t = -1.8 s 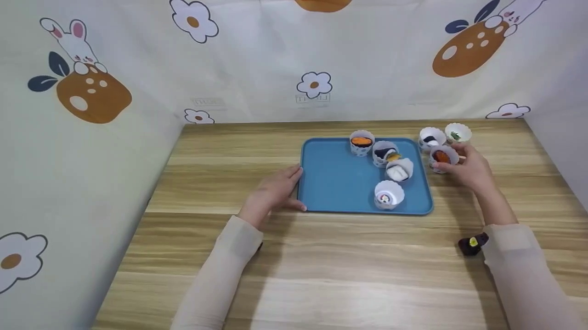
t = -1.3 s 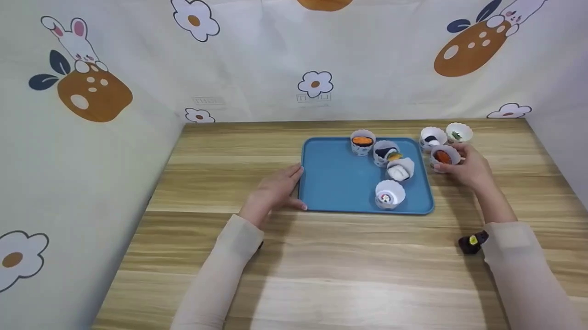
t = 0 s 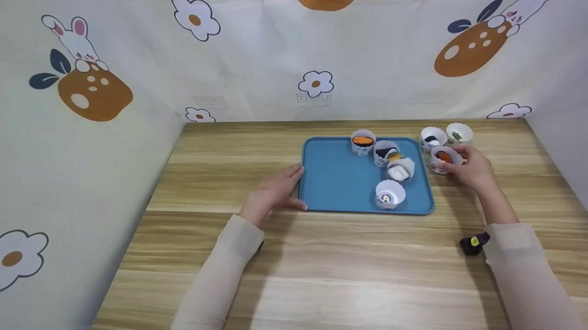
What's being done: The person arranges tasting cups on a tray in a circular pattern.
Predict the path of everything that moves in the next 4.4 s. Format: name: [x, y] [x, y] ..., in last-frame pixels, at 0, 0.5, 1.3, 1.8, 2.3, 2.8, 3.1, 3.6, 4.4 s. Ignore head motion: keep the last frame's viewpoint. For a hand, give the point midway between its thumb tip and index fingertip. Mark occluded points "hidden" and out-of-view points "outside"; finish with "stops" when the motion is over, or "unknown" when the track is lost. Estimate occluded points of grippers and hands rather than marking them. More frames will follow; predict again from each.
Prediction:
paper cup with red sushi: [446, 159] [447, 159] [447, 157] [446, 157] [444, 157] [438, 156] [433, 155] [424, 155] [408, 156]
right hand: [443, 158] [445, 157] [445, 156] [443, 156] [441, 155] [435, 154] [429, 154] [420, 155] [405, 155]

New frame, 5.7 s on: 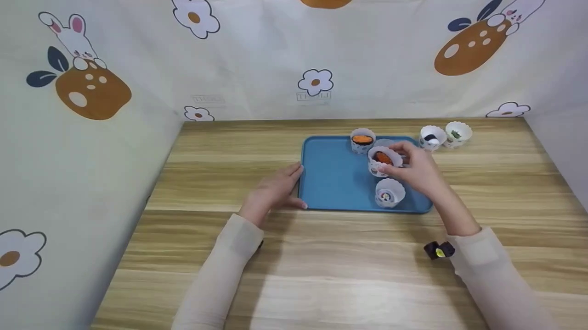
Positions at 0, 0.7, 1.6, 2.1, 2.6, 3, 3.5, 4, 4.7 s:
paper cup with red sushi: [384, 161] [370, 168] [358, 180] [359, 186] stops
right hand: [380, 161] [366, 167] [353, 180] [352, 187] [354, 190] [354, 190] [354, 188] [358, 186] [367, 181]

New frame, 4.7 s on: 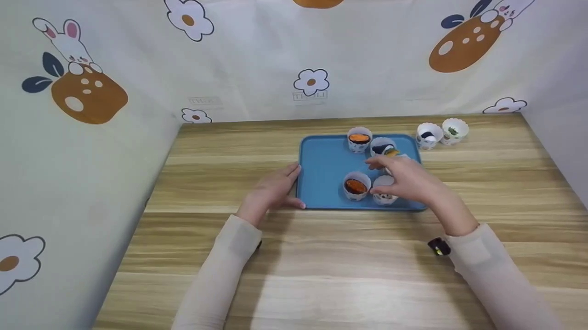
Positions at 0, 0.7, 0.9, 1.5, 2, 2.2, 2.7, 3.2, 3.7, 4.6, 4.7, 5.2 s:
right hand: [364, 180] [376, 175] [381, 174] [392, 171] [404, 162] [408, 159] [424, 146] [440, 137] [458, 127] [467, 121] [467, 121] [463, 128]

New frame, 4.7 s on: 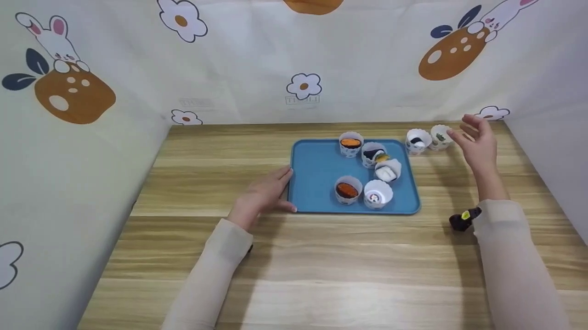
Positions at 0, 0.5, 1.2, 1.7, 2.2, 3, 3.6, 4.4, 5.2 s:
paper cup with green garnish: [441, 137] [441, 137] [442, 136] [442, 136] [446, 136] [449, 133] [449, 130] [435, 132] [401, 138]
right hand: [453, 125] [449, 132] [441, 137] [438, 137] [442, 135] [447, 133] [447, 130] [432, 133] [398, 136]

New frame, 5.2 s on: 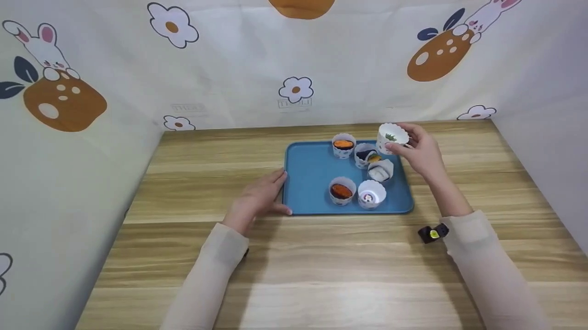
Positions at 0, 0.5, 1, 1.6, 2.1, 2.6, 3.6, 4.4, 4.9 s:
paper cup with green garnish: [392, 138] [375, 141] [359, 149] [337, 158] [328, 168] [326, 171] stops
right hand: [389, 136] [372, 141] [355, 147] [332, 157] [324, 167] [322, 171] [322, 172] [330, 162] [343, 153]

